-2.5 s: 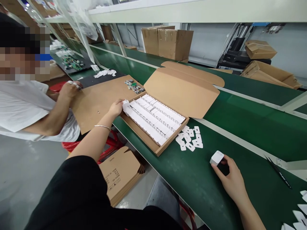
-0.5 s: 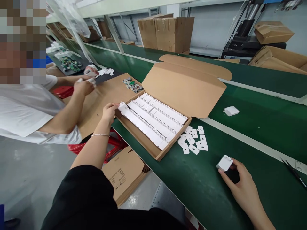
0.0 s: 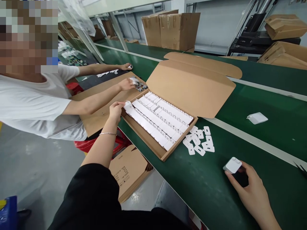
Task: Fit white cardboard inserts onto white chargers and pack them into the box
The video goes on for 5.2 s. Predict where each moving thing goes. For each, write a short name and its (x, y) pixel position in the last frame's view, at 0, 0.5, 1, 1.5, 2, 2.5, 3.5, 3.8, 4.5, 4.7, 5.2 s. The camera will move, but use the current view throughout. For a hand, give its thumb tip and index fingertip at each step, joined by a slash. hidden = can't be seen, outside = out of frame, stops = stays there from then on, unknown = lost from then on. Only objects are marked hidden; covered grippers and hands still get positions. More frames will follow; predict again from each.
white charger: (233, 166) (233, 165) (235, 163) (235, 163) (244, 162) stops
left hand: (124, 104)/(123, 105) (125, 105)/(124, 105) (127, 104)/(126, 104) (127, 105)/(124, 105) (127, 105)/(126, 106) (128, 116)/(127, 108) (128, 112)/(126, 109) (125, 110)/(127, 108) (129, 108)/(126, 106) stops
right hand: (227, 169)/(233, 162) (226, 168)/(233, 161) (227, 167)/(235, 160) (228, 166)/(236, 160) (240, 168)/(259, 157) (176, 148)/(179, 146) (165, 145)/(169, 135) (165, 145)/(169, 136) (166, 145)/(169, 137) (154, 140)/(153, 126) (130, 118)/(128, 111)

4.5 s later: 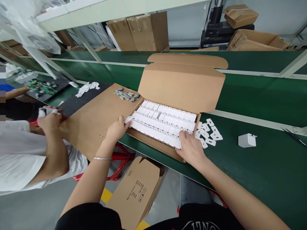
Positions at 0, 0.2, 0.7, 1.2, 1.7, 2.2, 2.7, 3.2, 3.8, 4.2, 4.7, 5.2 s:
white charger with cardboard insert: (128, 120) (130, 119) (129, 117) (113, 112) (124, 122) (113, 113) (118, 115) (127, 116) (129, 119) (129, 116) (130, 117) (133, 114)
left hand: (130, 122)/(125, 121) (130, 121)/(126, 120) (130, 120)/(128, 120) (107, 110)/(106, 117) (124, 123)/(120, 123) (116, 116)/(112, 116) (120, 116)/(116, 117) (128, 117)/(124, 114) (128, 118)/(127, 117) (127, 122)/(126, 116) (134, 124)/(129, 119) (128, 117)/(129, 121)
right hand: (179, 146)/(180, 138) (168, 145)/(163, 132) (135, 131)/(131, 125) (137, 130)/(130, 125) (136, 129)/(131, 125) (137, 129)/(130, 126) (131, 122)/(131, 120) (136, 121)/(136, 117) (141, 142)/(144, 137) (126, 119)/(133, 116) (127, 121)/(134, 113) (133, 120)/(134, 108)

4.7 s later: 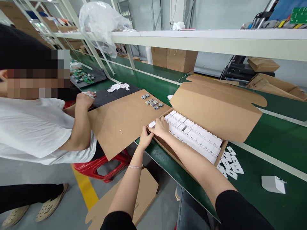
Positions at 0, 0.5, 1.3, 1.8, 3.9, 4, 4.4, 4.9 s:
left hand: (153, 132)/(150, 126) (150, 124)/(150, 128) (158, 123)/(154, 126) (158, 123)/(153, 126) (155, 123)/(153, 125) (154, 123)/(153, 126) (154, 123)/(150, 124) (150, 123)/(151, 127)
right hand: (149, 128)/(156, 122) (153, 127)/(157, 118) (159, 132)/(159, 123) (158, 132)/(159, 126) (156, 124)/(160, 123) (156, 124)/(159, 122) (155, 133)/(156, 127) (154, 128)/(157, 120)

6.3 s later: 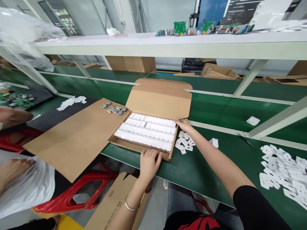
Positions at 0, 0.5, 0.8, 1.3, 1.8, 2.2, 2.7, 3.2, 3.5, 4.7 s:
left hand: (159, 152)/(159, 156) (158, 153)/(162, 151) (157, 154)/(161, 152) (135, 118)/(128, 120) (135, 116)/(128, 120) (129, 115)/(128, 117) (113, 137)/(119, 123) (115, 136)/(125, 121) (116, 134)/(124, 121) (119, 126)/(125, 113)
right hand: (175, 120)/(179, 120) (173, 122)/(173, 123) (173, 122)/(175, 122) (173, 122)/(175, 122) (172, 122)/(175, 122) (172, 122)/(175, 122) (172, 123)/(175, 122) (173, 122)/(177, 122) (177, 117)/(183, 118) (127, 116)/(124, 114)

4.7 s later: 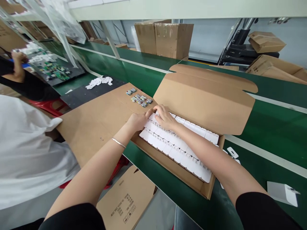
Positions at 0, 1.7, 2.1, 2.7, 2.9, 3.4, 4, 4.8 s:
open cardboard box of chargers: (187, 124) (190, 129) (190, 128) (194, 128) (194, 128) (192, 127) (194, 129) (194, 129)
left hand: (143, 124)/(152, 109) (168, 110)/(163, 111) unknown
right hand: (156, 115)/(153, 111) (227, 139)/(218, 139) (225, 138)/(217, 141) (223, 141)/(219, 143) (223, 141)/(219, 143) (207, 132)/(207, 133) (160, 114)/(159, 115) (180, 118)/(178, 117)

